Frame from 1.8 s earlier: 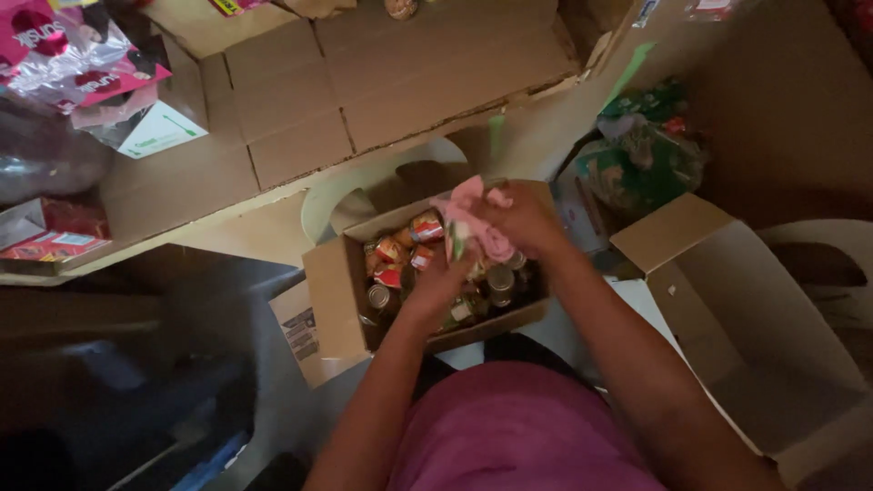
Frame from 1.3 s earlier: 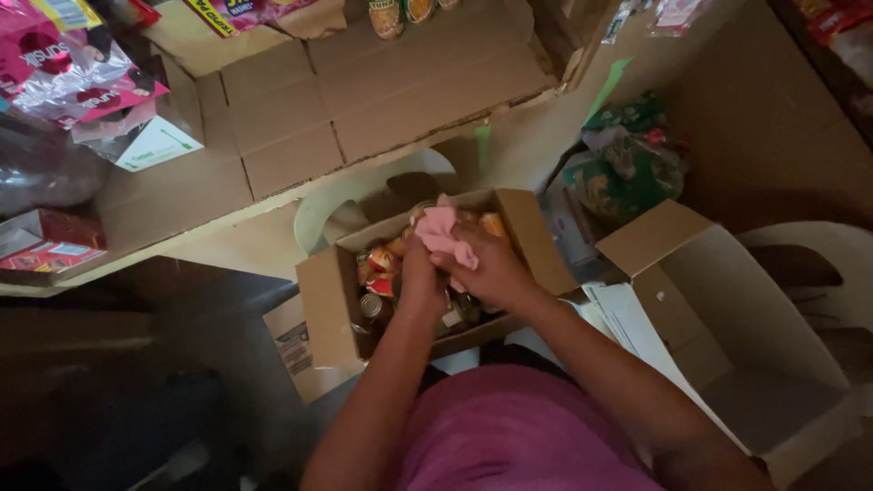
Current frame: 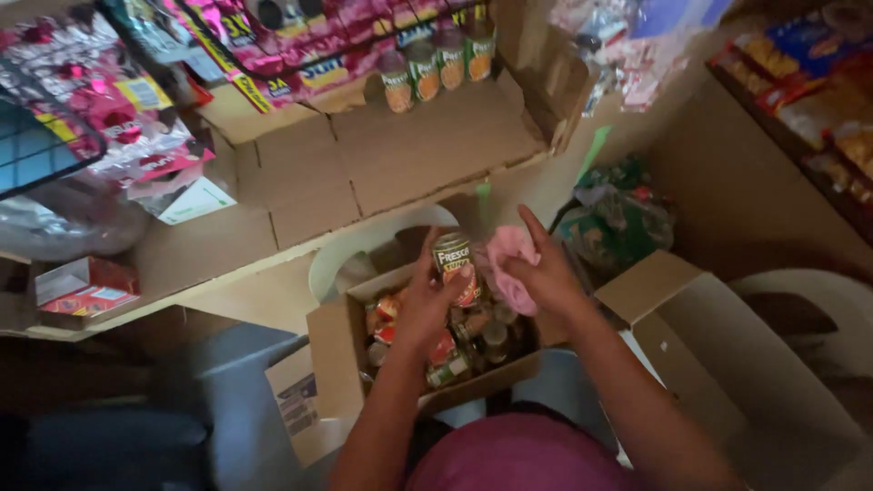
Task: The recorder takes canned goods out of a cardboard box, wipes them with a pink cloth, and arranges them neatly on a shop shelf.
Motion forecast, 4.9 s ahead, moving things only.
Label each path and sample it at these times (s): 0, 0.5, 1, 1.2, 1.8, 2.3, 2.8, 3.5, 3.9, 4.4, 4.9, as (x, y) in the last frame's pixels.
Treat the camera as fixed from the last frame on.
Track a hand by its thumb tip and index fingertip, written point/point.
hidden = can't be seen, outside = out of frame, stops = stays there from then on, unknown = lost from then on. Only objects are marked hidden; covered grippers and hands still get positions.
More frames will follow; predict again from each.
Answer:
pink cloth: (511, 266) (504, 189) (503, 123) (498, 134) (498, 124) (521, 150) (528, 209) (482, 288) (474, 284) (465, 249) (479, 266)
green Fresca tuna can: (456, 267) (465, 150) (476, 81) (475, 74) (487, 64) stops
green Fresca tuna can: hidden hidden hidden hidden hidden hidden hidden hidden (453, 298) (456, 279) (449, 276)
left hand: (466, 271)/(435, 230) (471, 180)/(453, 135) (481, 105)/(473, 69) (481, 107)/(475, 77) (480, 123)/(482, 105) (469, 138)/(477, 131) (471, 190)/(472, 170) (451, 309)/(448, 310) (469, 304)/(459, 290) (461, 295)/(450, 256) (430, 261)/(432, 256)
right hand: (507, 252)/(514, 219) (494, 186)/(483, 167) (488, 119)/(500, 117) (486, 125)/(492, 123) (486, 101)/(491, 112) (516, 138)/(515, 127) (523, 197)/(518, 185) (470, 284)/(478, 272) (475, 272)/(480, 268) (459, 240)/(462, 237) (473, 251)/(476, 261)

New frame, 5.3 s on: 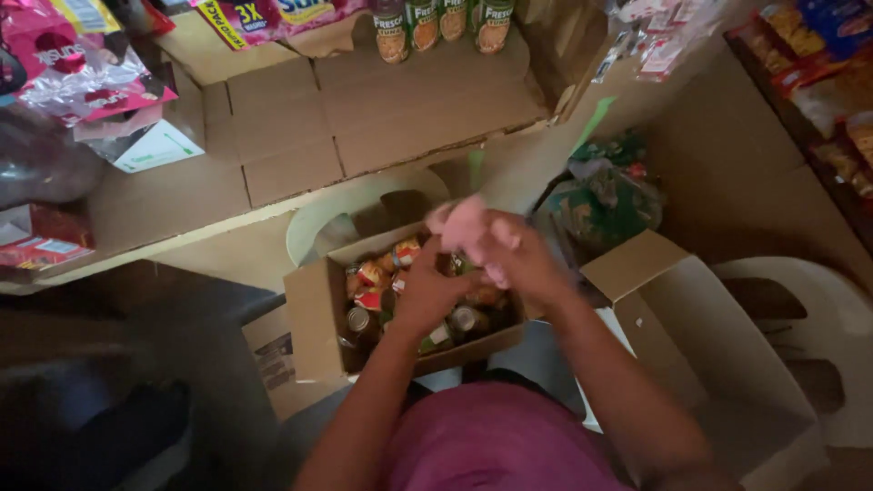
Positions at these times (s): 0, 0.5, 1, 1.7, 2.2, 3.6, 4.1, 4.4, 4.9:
pink cloth: (473, 235) (505, 212) (479, 236) (480, 257) (492, 196) (482, 115) (483, 121) (478, 133) (479, 137)
green Fresca tuna can: (454, 255) (478, 278) (458, 257) (447, 246) (459, 114) (458, 8) outside (454, 14) (457, 18)
left hand: (483, 274)/(466, 239) (443, 230)/(491, 253) (420, 207)/(469, 204) (420, 208)/(434, 208) (473, 135)/(446, 92) (470, 72)/(451, 35) (475, 75)/(466, 24) (477, 57)/(468, 10) (456, 120)/(455, 110)
right hand: (482, 241)/(472, 229) (533, 196)/(519, 195) (486, 242)/(482, 216) (475, 270)/(468, 230) (485, 195)/(482, 125) (492, 120)/(485, 83) (473, 102)/(468, 58) (467, 89)/(464, 46) (471, 130)/(473, 140)

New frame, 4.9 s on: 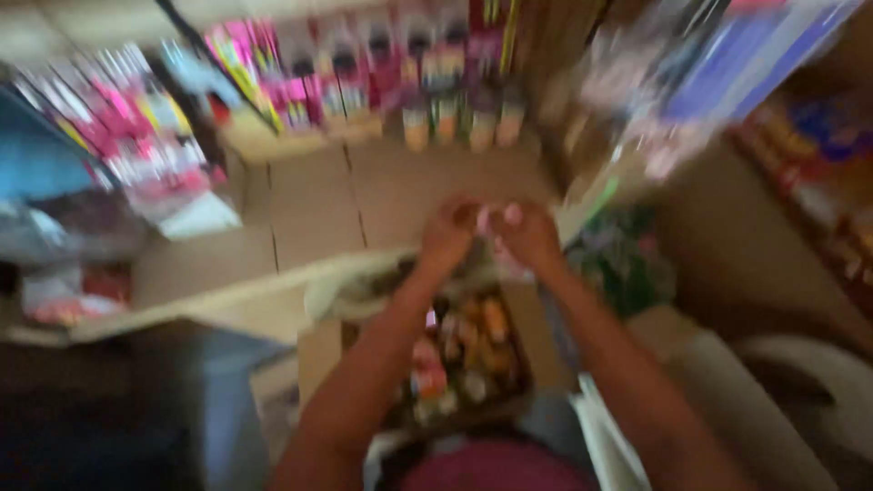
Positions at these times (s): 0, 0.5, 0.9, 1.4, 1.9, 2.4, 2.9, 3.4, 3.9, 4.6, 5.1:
pink cloth: (496, 229) (496, 340) (498, 367) (500, 345) (485, 312) (479, 328) (511, 325) (518, 298) (530, 341) (603, 323) (687, 68)
yellow Argentina meat can: (475, 387) (475, 387) (483, 386) (479, 335) (472, 323) (462, 335) (491, 322) (491, 337) (487, 301) (558, 260) outside
left hand: (475, 212)/(475, 202) (459, 350)/(455, 349) (491, 386)/(477, 370) (482, 348)/(474, 305) (465, 302)/(472, 295) (444, 307)/(472, 303) (486, 302)/(481, 274) (484, 311)/(485, 303) (453, 279)/(494, 293) (533, 277)/(514, 211) outside
right hand: (489, 223)/(491, 231) (487, 322)/(492, 315) (495, 346)/(506, 344) (499, 325)/(493, 326) (486, 304)/(483, 292) (488, 315)/(485, 309) (513, 276)/(498, 282) (501, 296)/(492, 287) (529, 315)/(532, 287) (556, 282)/(562, 277) outside

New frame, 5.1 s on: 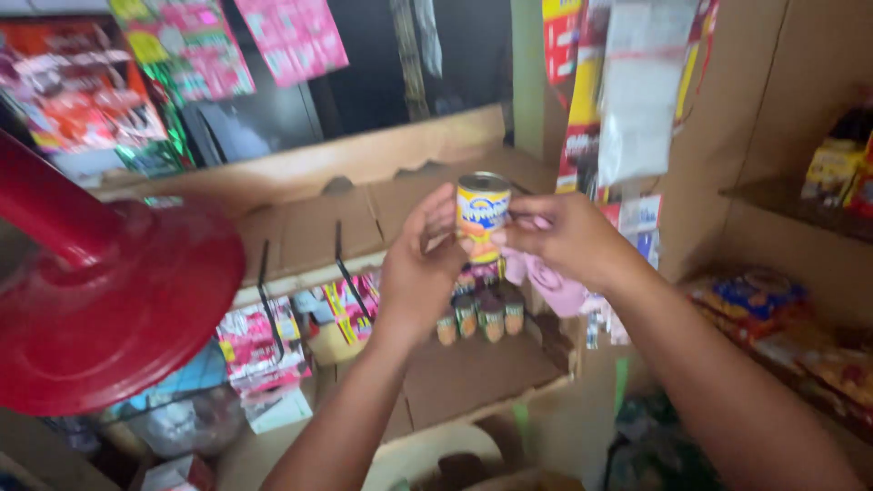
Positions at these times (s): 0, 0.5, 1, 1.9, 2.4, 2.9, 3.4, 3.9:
pink cloth: (548, 276) (457, 185) (441, 187) (444, 192) (448, 199) (463, 191) (512, 339) (522, 483)
yellow Argentina meat can: (483, 218) (403, 146) (395, 156) (399, 163) (406, 165) (406, 165) (406, 165) hidden
left hand: (469, 243)/(451, 190) (390, 162)/(386, 134) (398, 164)/(399, 152) (411, 184)/(406, 170) (414, 187)/(402, 188) (415, 216)/(425, 196) (494, 369)/(498, 333) (509, 483)/(505, 468)
right hand: (498, 241)/(495, 223) (421, 160)/(425, 147) (414, 172)/(422, 165) (418, 173)/(422, 170) (421, 180)/(432, 173) (447, 202)/(448, 151) (490, 332)/(497, 298) (526, 482)/(513, 460)

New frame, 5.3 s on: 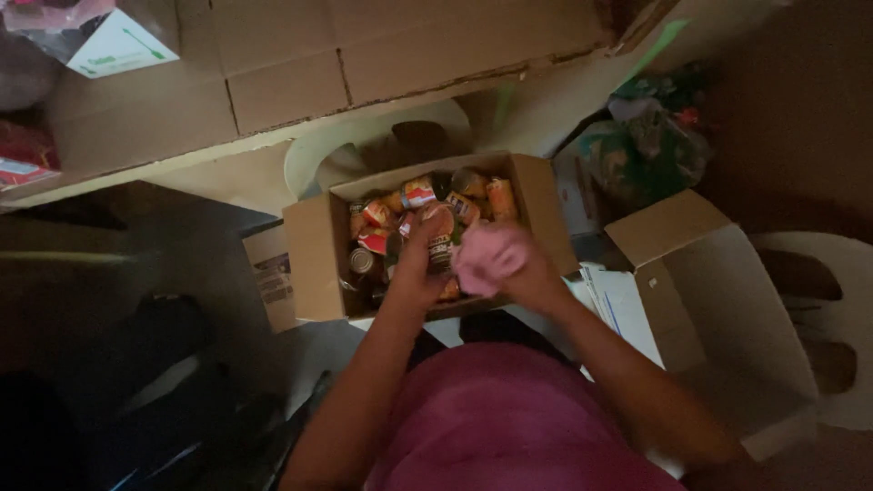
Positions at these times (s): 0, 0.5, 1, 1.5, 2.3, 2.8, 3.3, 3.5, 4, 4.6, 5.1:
pink cloth: (488, 256) (517, 191) (509, 202) (536, 207) (550, 173) (520, 95) (515, 30) (513, 41) (505, 34) (521, 69) (495, 195)
green Fresca tuna can: (436, 239) (485, 242) (476, 231) (487, 211) (501, 159) (507, 15) outside outside outside outside outside
left hand: (436, 216)/(431, 202) (493, 249)/(452, 190) (494, 255)/(466, 184) (494, 233)/(452, 137) (483, 197)/(466, 144) (490, 73)/(476, 5) (490, 6)/outside outside (489, 6)/outside (474, 73)/(483, 39) (463, 228)/(465, 217)
right hand: (468, 272)/(476, 229) (505, 189)/(501, 179) (499, 197)/(492, 193) (516, 197)/(506, 179) (534, 187)/(559, 135) (511, 106)/(509, 82) (506, 25)/outside (501, 41)/(497, 7) (487, 36)/(476, 4) (499, 86)/(507, 73) (476, 191)/(477, 174)

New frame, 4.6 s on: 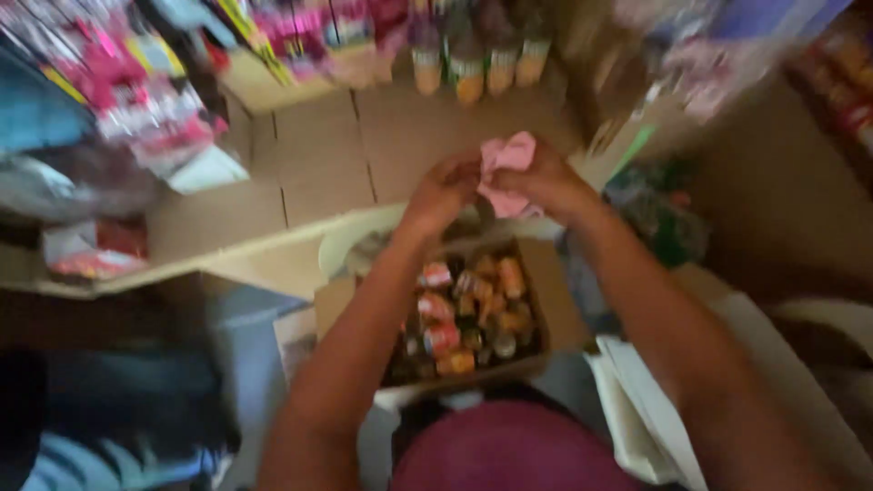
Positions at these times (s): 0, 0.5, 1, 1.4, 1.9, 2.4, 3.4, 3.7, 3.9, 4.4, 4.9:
pink cloth: (507, 173) (503, 276) (505, 315) (496, 293) (461, 261) (498, 262) (511, 299) (527, 266) (556, 157) outside outside
yellow Argentina meat can: hidden (512, 322) (489, 321) (462, 302) (449, 313) (461, 327) (442, 264) (462, 183) (473, 16) outside outside
left hand: (472, 177)/(479, 152) (478, 309)/(480, 298) (505, 327)/(488, 309) (455, 290)/(438, 272) (428, 283)/(452, 279) (443, 277)/(467, 265) (453, 259)/(411, 222) (477, 228)/(358, 105) (428, 75)/outside outside outside
right hand: (490, 187)/(497, 177) (485, 273)/(486, 258) (498, 310)/(497, 303) (490, 277)/(492, 271) (450, 277)/(451, 245) (472, 289)/(471, 268) (500, 305)/(501, 259) (489, 278)/(517, 150) (515, 163)/(525, 26) outside outside

